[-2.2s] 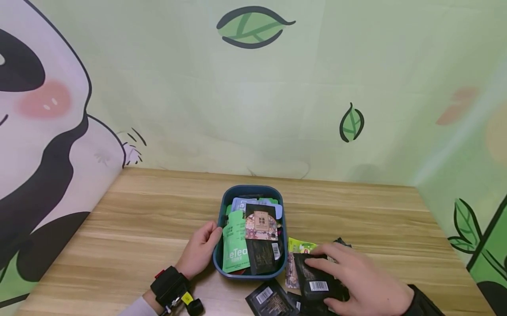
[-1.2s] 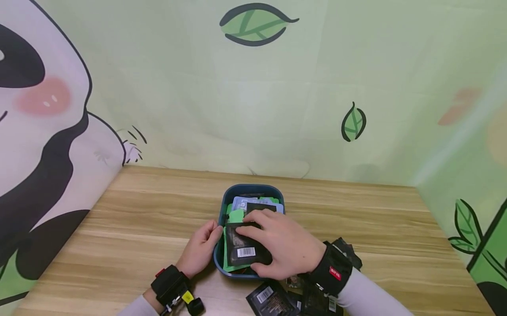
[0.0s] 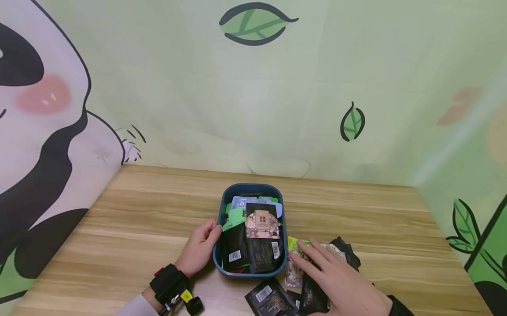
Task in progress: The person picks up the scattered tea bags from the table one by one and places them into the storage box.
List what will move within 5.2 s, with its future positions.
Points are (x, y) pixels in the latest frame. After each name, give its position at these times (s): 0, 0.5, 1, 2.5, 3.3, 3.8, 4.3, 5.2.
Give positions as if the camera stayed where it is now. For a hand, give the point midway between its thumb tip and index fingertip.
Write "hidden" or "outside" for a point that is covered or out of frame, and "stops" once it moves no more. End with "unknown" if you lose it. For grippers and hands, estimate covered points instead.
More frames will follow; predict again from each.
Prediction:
black tea bag with barcode: (314, 297) (318, 295) (320, 295) (308, 241) (257, 240) (260, 237) stops
right hand: (291, 274) (305, 287) (306, 288) (294, 236) (249, 236) (252, 240) (278, 263) (288, 300)

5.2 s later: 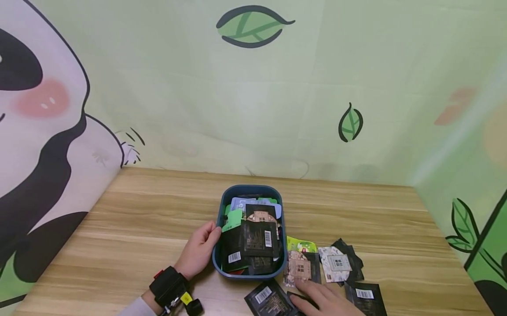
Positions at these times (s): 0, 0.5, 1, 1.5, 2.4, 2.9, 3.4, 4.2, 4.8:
black tea bag with barcode: (302, 306) (301, 307) (300, 304) (297, 300) (266, 253) (252, 243) (256, 247) stops
pink and black tea bag: (303, 269) (304, 277) (308, 279) (308, 276) (303, 290) stops
right hand: (288, 301) (287, 301) (284, 295) (285, 286) (259, 236) (241, 222) (254, 228) (291, 270) (291, 277)

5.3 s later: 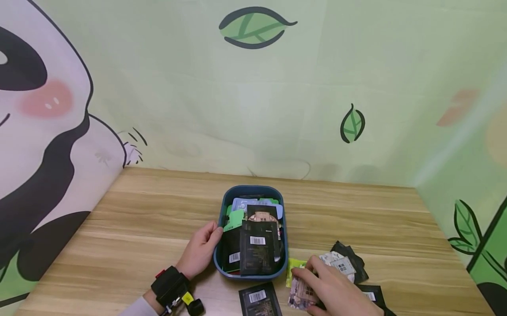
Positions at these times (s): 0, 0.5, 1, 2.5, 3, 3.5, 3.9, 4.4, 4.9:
pink and black tea bag: (306, 292) (305, 290) (307, 241) (263, 202) stops
black tea bag with barcode: (372, 296) (372, 296) (372, 296) (372, 296) (372, 296) (362, 299) (362, 307) (359, 307) (353, 307)
right hand: (291, 277) (292, 268) (296, 223) (278, 216) (314, 255) (338, 291) (343, 299) (340, 304) (336, 306)

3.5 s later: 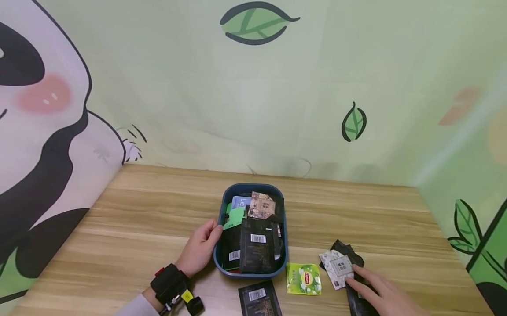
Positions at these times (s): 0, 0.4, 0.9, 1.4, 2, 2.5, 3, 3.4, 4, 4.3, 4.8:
black tea bag with barcode: (364, 299) (363, 306) (360, 307) (353, 306) (295, 251) (247, 246) (255, 223) stops
right hand: (337, 290) (343, 298) (339, 303) (336, 305) (289, 250) (243, 243) (240, 221) (253, 220) (287, 245) (291, 268) (293, 276)

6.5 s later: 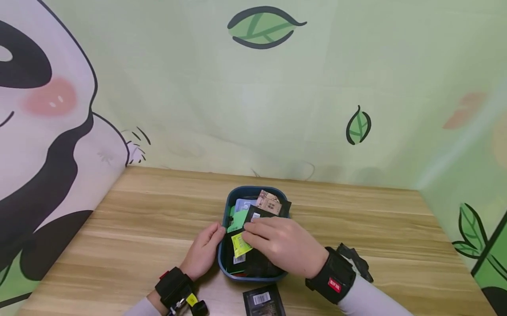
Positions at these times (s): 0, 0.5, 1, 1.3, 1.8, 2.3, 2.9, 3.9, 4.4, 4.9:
yellow-green Lipton tea bag: (242, 244) (236, 252) stops
white and black tea bag: (347, 267) (347, 267) (347, 267) (347, 267) (347, 273) (346, 272) (340, 273) (326, 252) (285, 205) (256, 199)
black tea bag with barcode: hidden hidden hidden hidden (343, 250) (343, 250) (336, 255) (332, 244) stops
right hand: (245, 232) (259, 237) (311, 242) (325, 252) (338, 248) (339, 249) (323, 263) (312, 245) (276, 199) (251, 191)

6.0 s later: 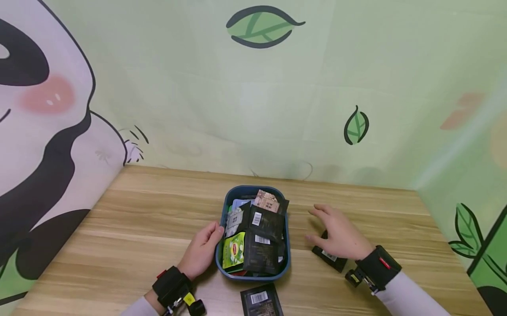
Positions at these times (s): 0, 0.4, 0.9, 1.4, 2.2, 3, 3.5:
black tea bag with barcode: (330, 251) (331, 250) (332, 254) (326, 243) (268, 201) (237, 212) (237, 212)
right hand: (300, 217) (313, 240) (320, 248) (318, 240) (270, 198) (246, 217) (260, 270)

